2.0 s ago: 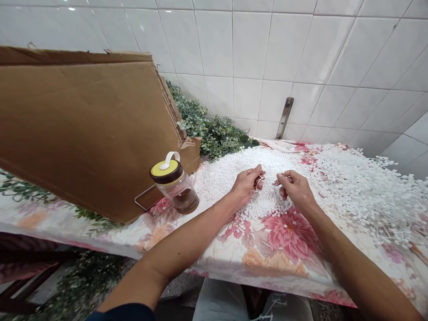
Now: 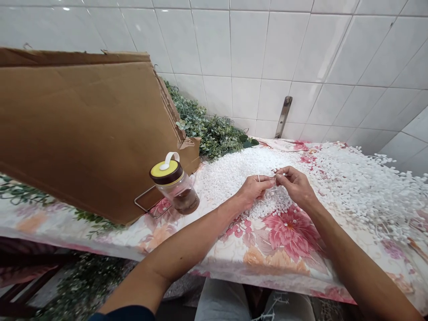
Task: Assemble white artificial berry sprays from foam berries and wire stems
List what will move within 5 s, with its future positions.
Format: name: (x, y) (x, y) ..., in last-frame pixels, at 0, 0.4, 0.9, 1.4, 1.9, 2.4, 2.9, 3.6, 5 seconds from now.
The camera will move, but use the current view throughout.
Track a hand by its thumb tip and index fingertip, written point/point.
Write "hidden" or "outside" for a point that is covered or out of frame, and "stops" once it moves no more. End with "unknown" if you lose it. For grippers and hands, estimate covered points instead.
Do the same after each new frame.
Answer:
left hand: (280, 182)/(276, 185) (278, 180)/(273, 185) (280, 187)/(277, 190) (279, 185)/(275, 189) (280, 182)/(274, 186) (271, 171)/(268, 171) (268, 170)/(266, 168) (272, 172)/(268, 177) (272, 177)/(270, 182)
right hand: (276, 175)/(277, 176) (277, 174)/(272, 167) (281, 171)/(274, 162) (281, 168)/(278, 173) (282, 168)/(283, 174) (281, 168)/(280, 175) (268, 179)/(270, 182) stops

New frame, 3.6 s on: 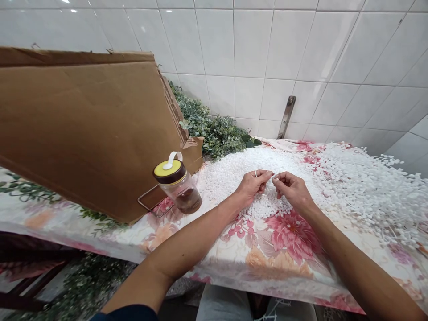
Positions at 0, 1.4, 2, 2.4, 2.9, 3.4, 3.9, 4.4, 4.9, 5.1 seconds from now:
left hand: (275, 173)/(271, 178) (275, 178)/(273, 183) (273, 176)/(268, 183) (275, 179)/(270, 186) (275, 180)/(272, 183) (273, 180)/(271, 183) (272, 176)/(271, 177) (273, 180)/(274, 182) stops

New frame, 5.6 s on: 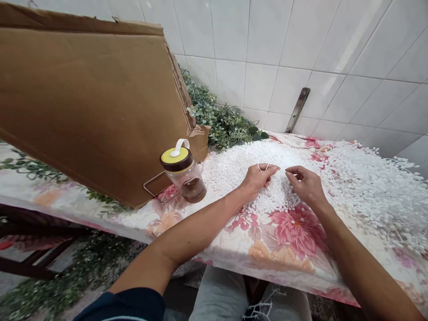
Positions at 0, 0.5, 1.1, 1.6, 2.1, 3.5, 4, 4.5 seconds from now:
right hand: (287, 173)/(286, 172) (280, 175)/(279, 175) (282, 172)/(286, 179) (282, 173)/(286, 180) (279, 177)/(279, 175) (277, 181)/(279, 182) (278, 177)/(281, 178) (279, 177)/(281, 181)

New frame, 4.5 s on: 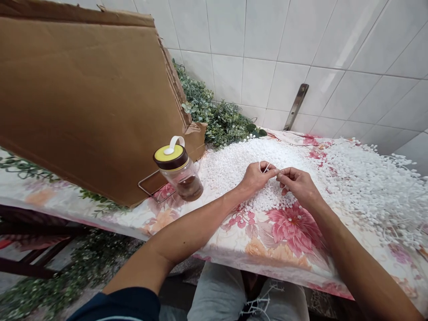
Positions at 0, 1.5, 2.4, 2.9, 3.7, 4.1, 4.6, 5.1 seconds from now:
right hand: (276, 174)/(278, 178) (278, 179)/(278, 179) (283, 175)/(281, 175) (284, 170)/(284, 170) (278, 171)/(279, 175) (284, 168)/(288, 172) (281, 170)/(282, 173) (275, 177)/(278, 175)

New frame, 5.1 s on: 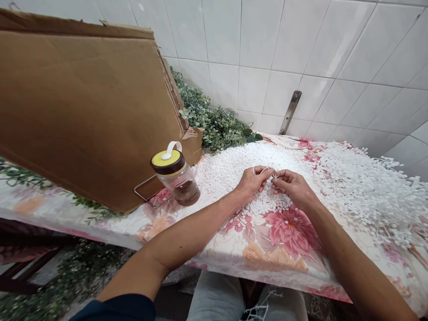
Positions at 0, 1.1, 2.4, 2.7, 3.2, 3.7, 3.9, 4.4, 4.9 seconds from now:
right hand: (271, 180)/(274, 178) (271, 179)/(273, 182) (272, 178)/(273, 182) (272, 178)/(275, 180) (271, 178)/(273, 182) (271, 176)/(272, 181) (270, 176)/(272, 181) (273, 181)/(275, 183) (288, 169)/(288, 172)

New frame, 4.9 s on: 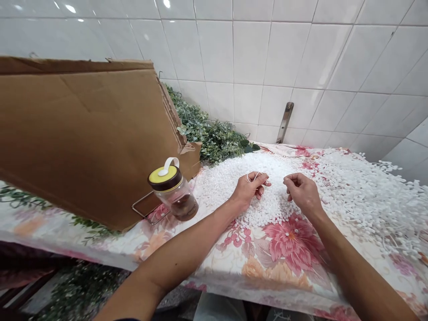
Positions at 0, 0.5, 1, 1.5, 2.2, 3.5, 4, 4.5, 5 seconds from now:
white berry spray stem: (259, 180) (265, 186) (267, 187) (268, 185) (267, 187) (267, 185) stops
left hand: (270, 175)/(266, 180) (272, 178)/(272, 184) (276, 182)/(273, 189) (275, 182)/(271, 186) (272, 183)/(274, 183) (276, 187)/(274, 187) (273, 181)/(270, 184) (276, 186)/(270, 186) (274, 183)/(271, 186)
right hand: (285, 179)/(285, 181) (274, 181)/(273, 186) (274, 185)/(275, 188) (276, 185)/(281, 184) (281, 183)/(286, 181) (274, 187)/(276, 189) (275, 187)/(278, 188) (272, 184)/(274, 184) (274, 183)/(277, 184)

